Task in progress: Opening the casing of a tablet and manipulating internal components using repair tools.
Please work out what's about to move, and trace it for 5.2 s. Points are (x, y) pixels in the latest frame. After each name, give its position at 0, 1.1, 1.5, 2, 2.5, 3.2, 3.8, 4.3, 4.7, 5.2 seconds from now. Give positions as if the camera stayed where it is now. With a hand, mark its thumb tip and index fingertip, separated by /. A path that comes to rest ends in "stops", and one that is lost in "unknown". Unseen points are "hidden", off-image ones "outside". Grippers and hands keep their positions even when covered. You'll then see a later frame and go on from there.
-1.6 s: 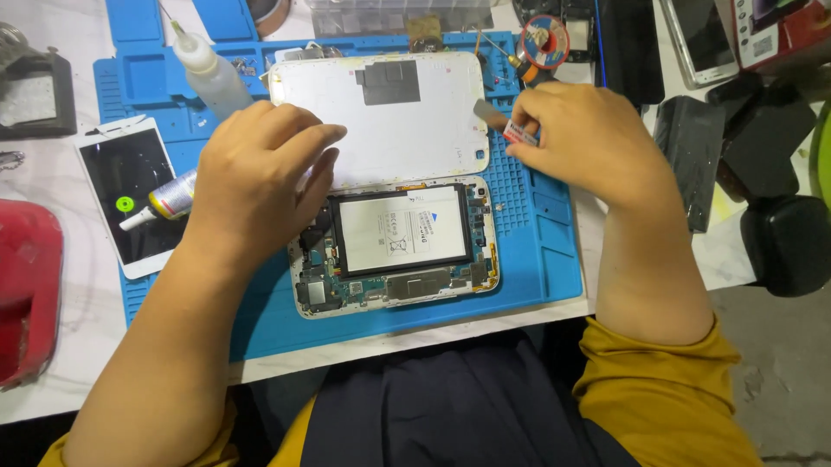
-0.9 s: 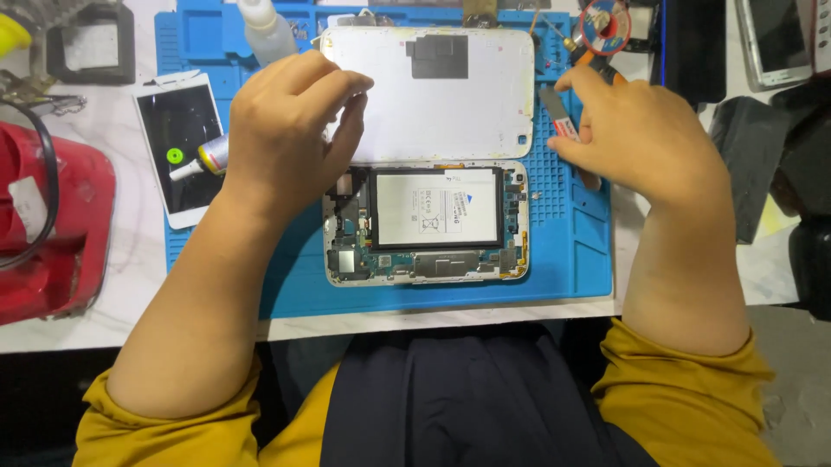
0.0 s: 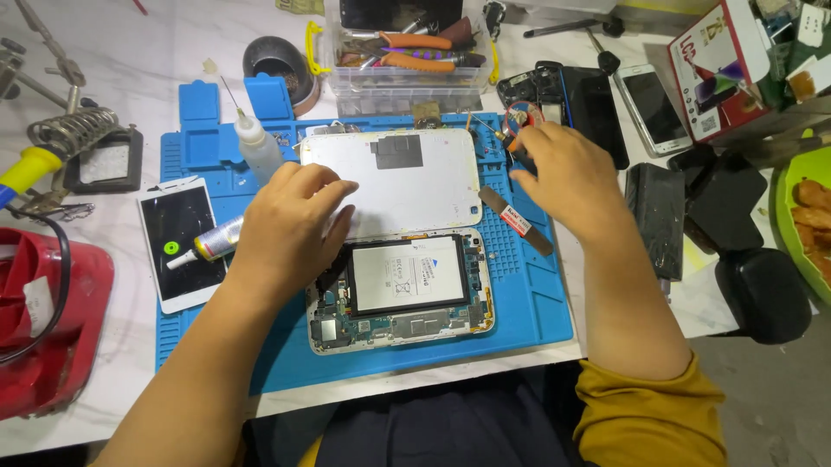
silver precision screwdriver: hidden (431, 58) (455, 30) (512, 1) (525, 41) (357, 216) (516, 166) (454, 223) (444, 241) (448, 241)
left hand: (346, 204)/(351, 192) (354, 218)/(354, 197) (357, 219)/(359, 196) (358, 210)/(354, 155) (355, 206)/(348, 174) (368, 221)/(359, 232) (388, 239)/(374, 247) (383, 242)/(388, 236) stops
right hand: (519, 177)/(519, 152) (458, 61)/(456, 54) (489, 26)/(481, 22) outside outside (349, 238)/(357, 194) (481, 193)/(578, 133) (436, 238)/(486, 198) (432, 251)/(469, 226) (432, 247)/(463, 233)

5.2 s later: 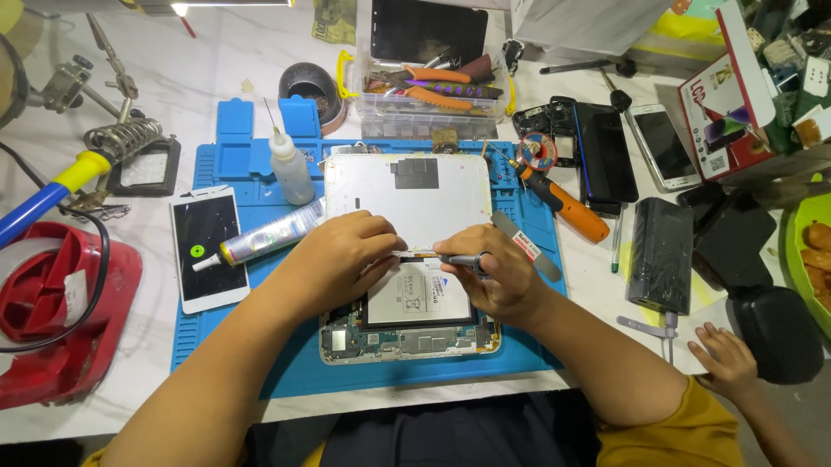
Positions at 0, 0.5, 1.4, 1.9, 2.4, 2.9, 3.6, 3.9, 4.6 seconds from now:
silver precision screwdriver: (461, 261) (452, 264) (473, 230) (466, 237) (480, 224) (452, 219) (454, 240) (450, 255) (443, 271)
right hand: (445, 266)/(477, 253) (441, 271)/(461, 267) (453, 247)/(497, 207) (446, 247)/(477, 221) (461, 231)/(483, 216) (434, 220)/(448, 235) (437, 257)/(471, 213) (433, 269)/(463, 235) (427, 279)/(447, 265)

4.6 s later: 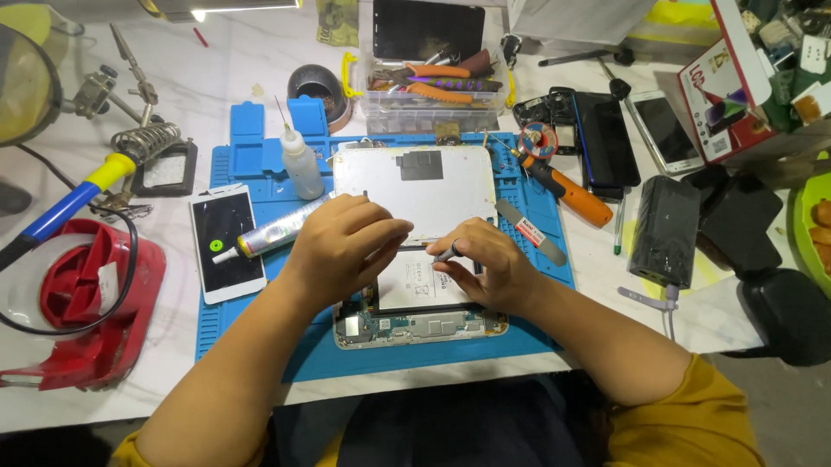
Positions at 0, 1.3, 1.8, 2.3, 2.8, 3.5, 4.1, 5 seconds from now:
silver precision screwdriver: (448, 253) (459, 367) (491, 412) hidden hidden (608, 386) (617, 212) (492, 180)
black power bank: (665, 231) (665, 231) (665, 231) (665, 231) (665, 231) (665, 231) (619, 254) (643, 229)
lavender charging cable: (670, 314) (670, 314) (670, 314) (670, 314) (651, 366) (673, 343) (748, 238) (683, 196)
left hand: (397, 238)/(402, 237) (413, 258)/(399, 254) (412, 258)/(414, 250) (415, 257)/(406, 252) (413, 264)/(404, 260) (408, 266)/(403, 263) (405, 265)/(398, 264) (390, 245)/(391, 240)
right hand: (433, 263)/(451, 245) (467, 367)/(451, 362) (481, 416)/(481, 427) outside/(597, 454) outside (618, 400)/(633, 421) (636, 197)/(647, 211) (474, 203)/(516, 146)

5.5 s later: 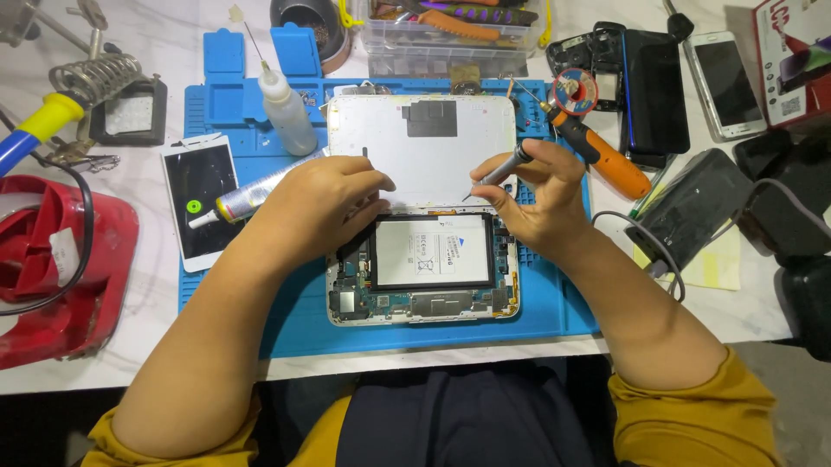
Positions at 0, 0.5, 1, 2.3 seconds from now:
silver precision screwdriver: (501, 171) (464, 211) (444, 235) (440, 238)
left hand: (378, 201)/(381, 197) (369, 201)/(364, 201) (373, 215)/(373, 211) (399, 231)/(386, 227)
right hand: (475, 188)/(525, 136) (445, 234)/(482, 186) (433, 256)/(463, 206) (430, 250)/(439, 237)

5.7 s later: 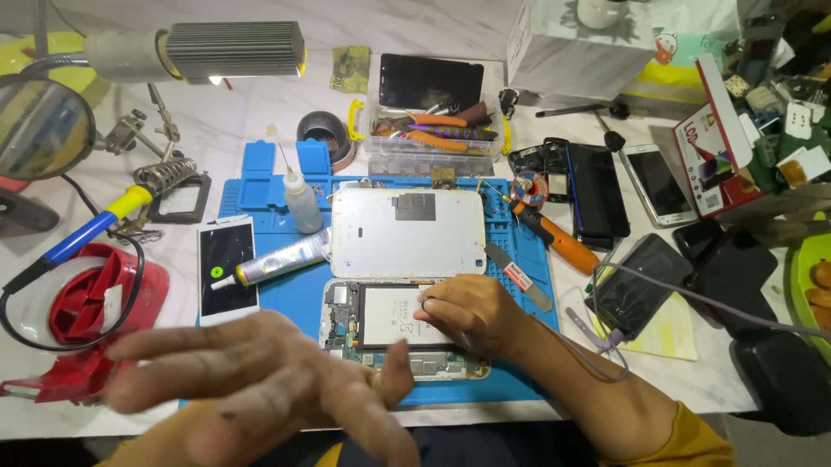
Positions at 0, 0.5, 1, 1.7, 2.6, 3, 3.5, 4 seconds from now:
silver precision screwdriver: (425, 302) (431, 305) (436, 300) (430, 296) (470, 331) (465, 342) (458, 352) (458, 364)
right hand: (418, 316)/(429, 308) (421, 316)/(436, 305) (427, 313)/(440, 301) (426, 308)/(426, 289) (452, 352)/(472, 313) (454, 356)/(465, 338) (449, 360)/(454, 357) (451, 372)/(441, 363)

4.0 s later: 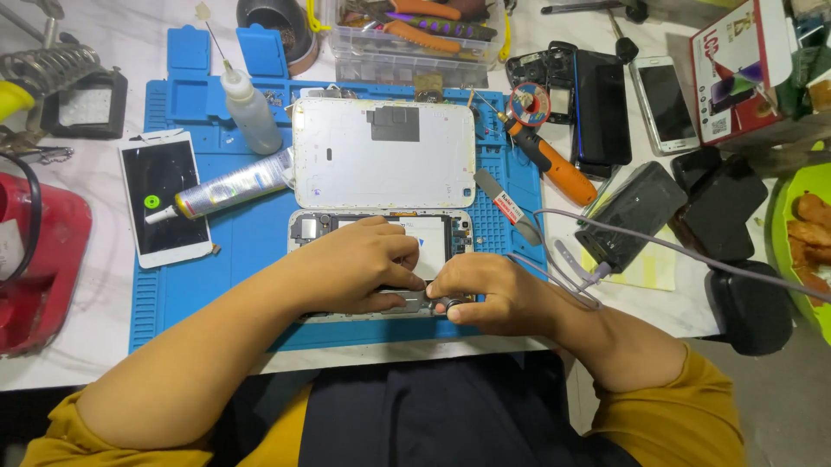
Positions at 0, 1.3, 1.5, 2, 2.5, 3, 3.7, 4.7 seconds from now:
silver precision screwdriver: (448, 302) (440, 324) (428, 322) (423, 327) (426, 314) (444, 297) (445, 301) (436, 310)
right hand: (441, 312)/(428, 301) (451, 322)/(451, 325) (453, 322)/(442, 328) (456, 328)/(434, 332) (435, 319)/(437, 320) (443, 309)/(455, 301) (445, 307)/(447, 305) (439, 314)/(444, 317)

